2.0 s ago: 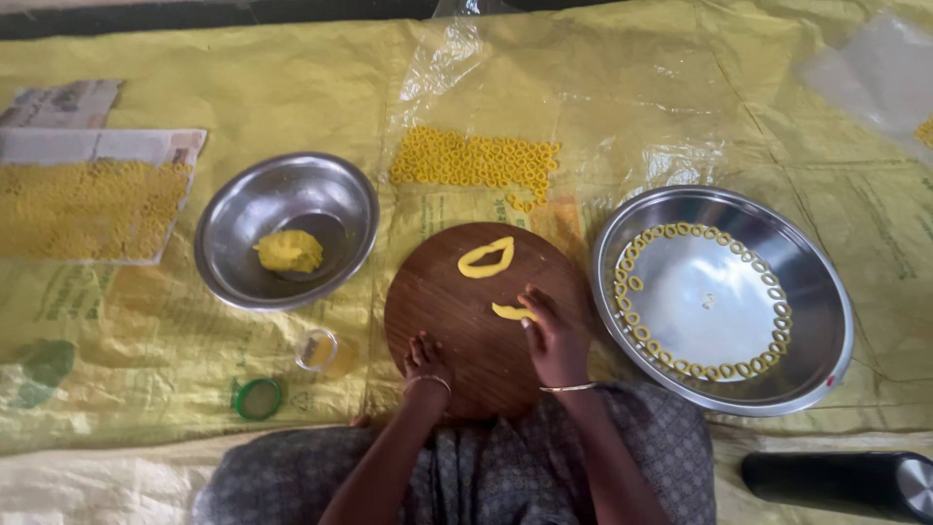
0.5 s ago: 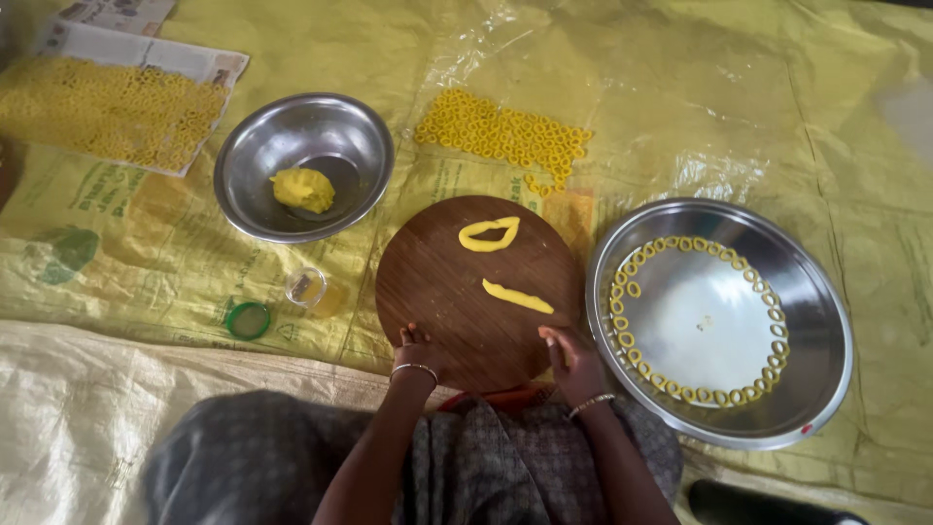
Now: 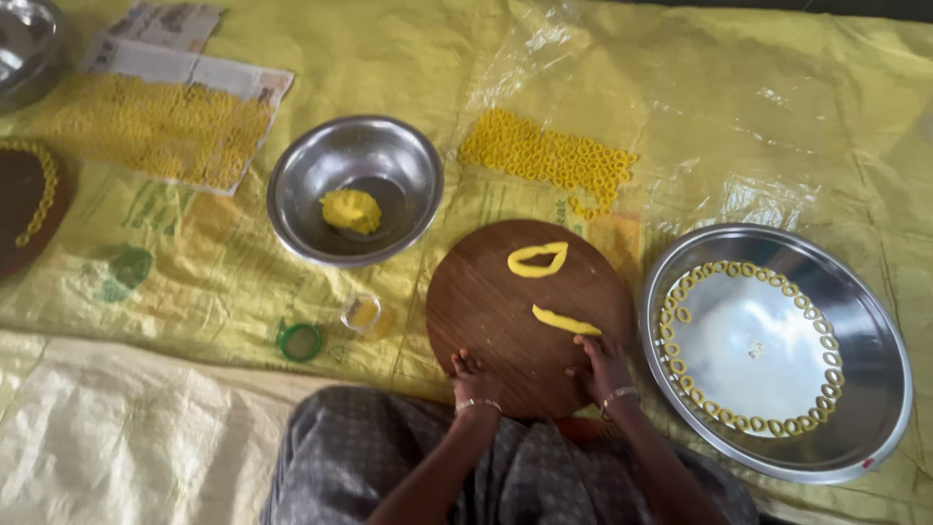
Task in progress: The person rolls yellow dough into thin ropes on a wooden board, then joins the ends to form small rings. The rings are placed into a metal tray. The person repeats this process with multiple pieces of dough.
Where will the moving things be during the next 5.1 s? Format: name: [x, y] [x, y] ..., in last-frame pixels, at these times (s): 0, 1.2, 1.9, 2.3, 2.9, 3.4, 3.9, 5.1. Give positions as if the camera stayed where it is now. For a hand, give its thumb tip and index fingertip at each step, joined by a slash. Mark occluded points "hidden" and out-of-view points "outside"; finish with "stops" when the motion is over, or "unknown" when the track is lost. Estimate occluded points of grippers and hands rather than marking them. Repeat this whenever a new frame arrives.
thick looped yellow dough rope: [538, 260] [538, 260] [527, 250] [530, 254] [522, 228] stops
left hand: [485, 377]/[475, 358] [524, 429]/[523, 426] [513, 373]/[492, 324] [492, 362]/[431, 313] [490, 343]/[429, 303] [602, 405]/[597, 402] [511, 298]/[504, 274] [460, 335]/[416, 315]
right hand: [567, 368]/[575, 336] [565, 363]/[575, 331] [521, 281]/[519, 241] [531, 264]/[533, 239] [529, 238]/[538, 213] [606, 230]/[595, 222] [517, 313]/[483, 320] [540, 322]/[543, 301]

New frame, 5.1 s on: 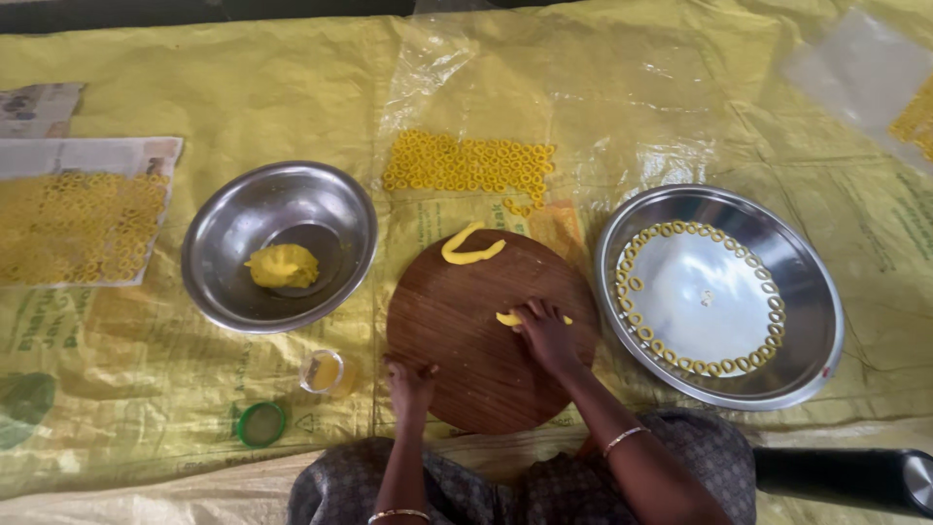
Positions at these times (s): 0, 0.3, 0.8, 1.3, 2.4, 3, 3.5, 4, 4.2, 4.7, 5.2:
straight yellow dough rope: [534, 318] [534, 298] [527, 334] [512, 326] [518, 342] [515, 339] [496, 308] [521, 347] [522, 348] [496, 306] [496, 306]
left hand: [438, 368]/[387, 360] [461, 395]/[400, 352] [489, 406]/[424, 357] [490, 406]/[432, 352] [490, 404]/[423, 354] stops
right hand: [514, 332]/[512, 311] [532, 308]/[527, 290] [480, 368]/[478, 328] [459, 346]/[457, 306] [496, 358]/[498, 321] [501, 367]/[491, 328] [469, 293]/[458, 262] [519, 385]/[508, 348] [499, 399]/[486, 362] [468, 277]/[456, 254] [484, 235]/[474, 227]

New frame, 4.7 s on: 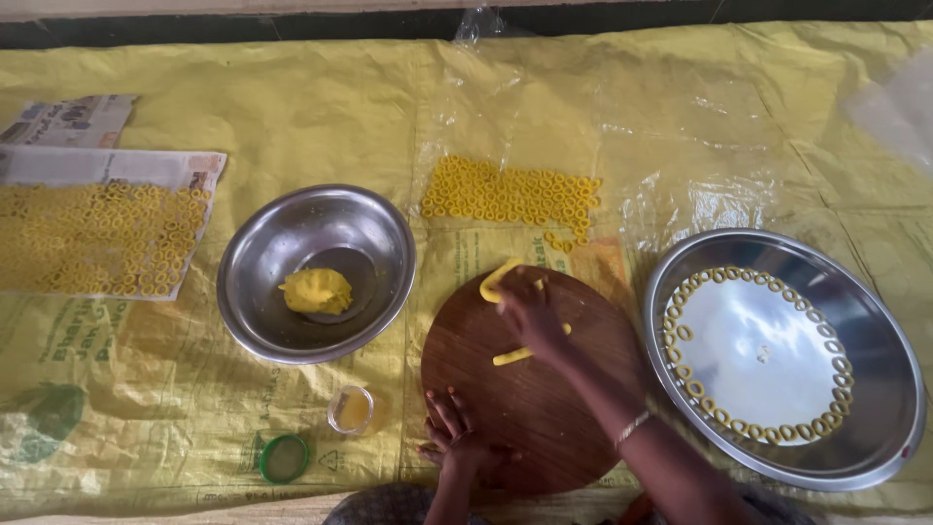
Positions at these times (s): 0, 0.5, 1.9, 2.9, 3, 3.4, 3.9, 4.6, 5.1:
straight yellow dough rope: [532, 347] [532, 347] [541, 350] [541, 345] [536, 340] [557, 384] [541, 345] [544, 352] [551, 371]
right hand: [505, 311]/[493, 287] [521, 266]/[511, 257] [499, 378]/[490, 341] [485, 365]/[485, 326] [481, 355]/[483, 317] [507, 448]/[504, 400] [483, 381]/[483, 341] [483, 383]/[480, 344] [496, 422]/[490, 382]

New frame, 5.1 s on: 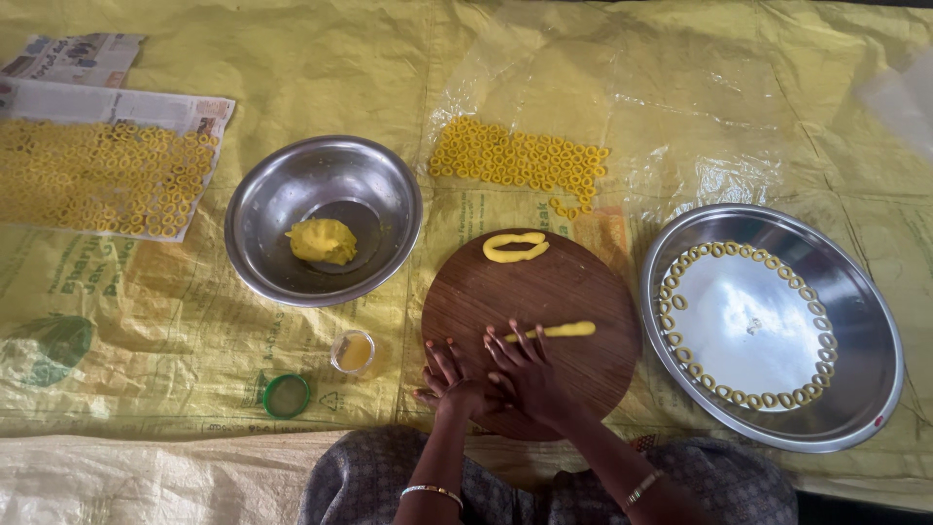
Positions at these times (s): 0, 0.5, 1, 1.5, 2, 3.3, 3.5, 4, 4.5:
straight yellow dough rope: [548, 332] [545, 336] [543, 317] [547, 334] [541, 312] [548, 326] stops
right hand: [492, 376]/[488, 338] [499, 380]/[495, 343] [478, 352]/[476, 315] [494, 386]/[493, 346] [485, 347]/[486, 308] [502, 368]/[504, 328] [504, 365]/[505, 326] [512, 372]/[514, 332] [512, 368]/[515, 328]

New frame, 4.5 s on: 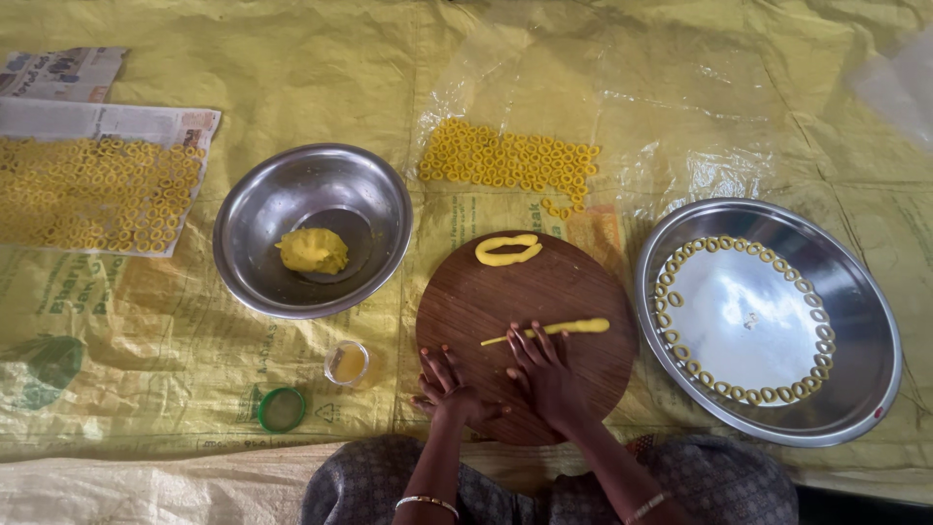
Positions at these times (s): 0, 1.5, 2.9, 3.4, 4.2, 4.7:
right hand: [508, 373]/[510, 332] [510, 334]/[516, 298] [521, 362]/[529, 321] [518, 335]/[527, 295] [530, 377]/[539, 332] [545, 317]/[542, 285]

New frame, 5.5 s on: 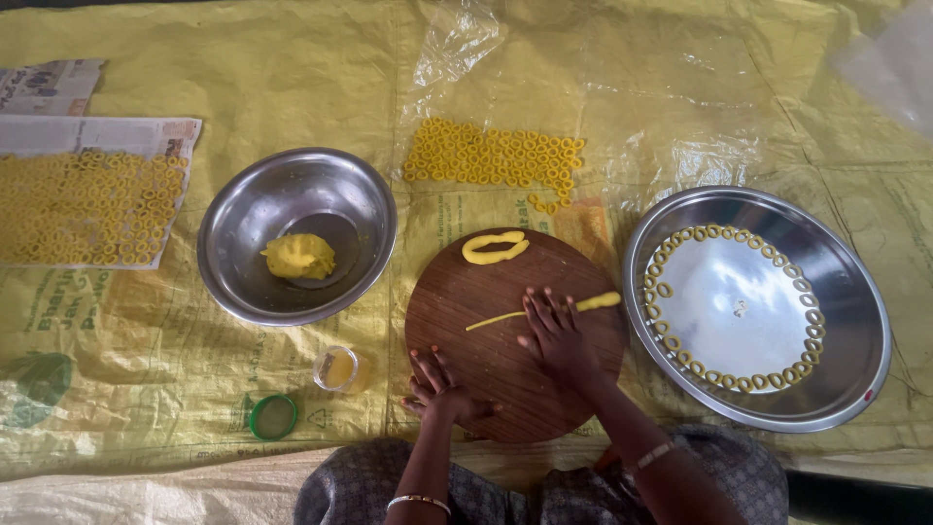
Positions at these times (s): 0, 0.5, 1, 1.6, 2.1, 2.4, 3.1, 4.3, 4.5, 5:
straight yellow dough rope: [545, 309] [545, 304] [548, 301] [549, 301] [554, 301] [558, 303] [563, 299] [582, 299] stops
left hand: [502, 406]/[433, 350] [503, 407]/[433, 349] [503, 410]/[432, 350] [501, 407]/[434, 350] [476, 359]/[433, 340] [483, 328]/[483, 300] [501, 303]/[503, 310] [512, 311]/[513, 312] [516, 311]/[517, 313] [521, 314]/[517, 312]
right hand: [520, 338]/[527, 298] [520, 323]/[528, 283] [524, 317]/[537, 277] [526, 320]/[539, 278] [558, 334]/[545, 322] [539, 338]/[523, 328] [530, 324]/[523, 322] [536, 317]/[528, 309] [534, 319]/[532, 303] [530, 321]/[530, 312]

